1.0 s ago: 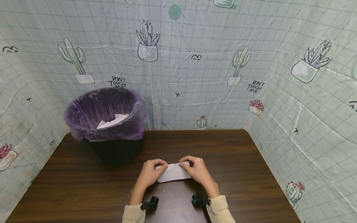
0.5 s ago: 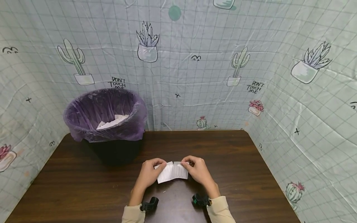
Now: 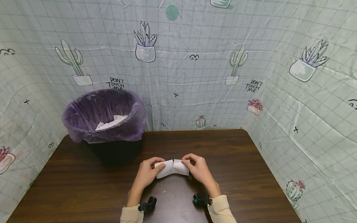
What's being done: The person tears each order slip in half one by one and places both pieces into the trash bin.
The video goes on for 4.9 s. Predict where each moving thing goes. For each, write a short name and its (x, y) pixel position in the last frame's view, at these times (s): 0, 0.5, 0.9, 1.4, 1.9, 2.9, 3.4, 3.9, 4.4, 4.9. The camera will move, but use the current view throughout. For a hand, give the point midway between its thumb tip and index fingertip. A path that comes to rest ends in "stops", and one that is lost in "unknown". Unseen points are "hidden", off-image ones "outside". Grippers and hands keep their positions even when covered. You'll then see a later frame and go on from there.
white paper order slip half: (165, 169) (163, 170) (163, 169) (163, 168) (163, 168) (160, 166) (159, 165) (158, 165) (156, 163) (145, 153)
white paper order slip half: (181, 167) (180, 168) (181, 168) (182, 167) (182, 167) (186, 164) (185, 163) (184, 165) (182, 160) (171, 148)
left hand: (167, 162) (164, 162) (163, 162) (161, 162) (160, 162) (157, 162) (155, 160) (155, 161) (152, 158) (143, 148)
right hand: (184, 160) (185, 161) (186, 161) (188, 161) (189, 160) (193, 158) (192, 158) (190, 159) (189, 155) (178, 143)

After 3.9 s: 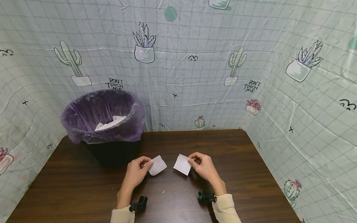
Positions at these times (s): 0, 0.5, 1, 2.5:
white paper order slip half: (157, 165) (155, 163) (144, 154) (98, 114)
white paper order slip half: (183, 165) (182, 161) (171, 149) (121, 103)
left hand: (154, 161) (151, 159) (142, 149) (93, 112)
right hand: (189, 159) (188, 155) (177, 143) (127, 97)

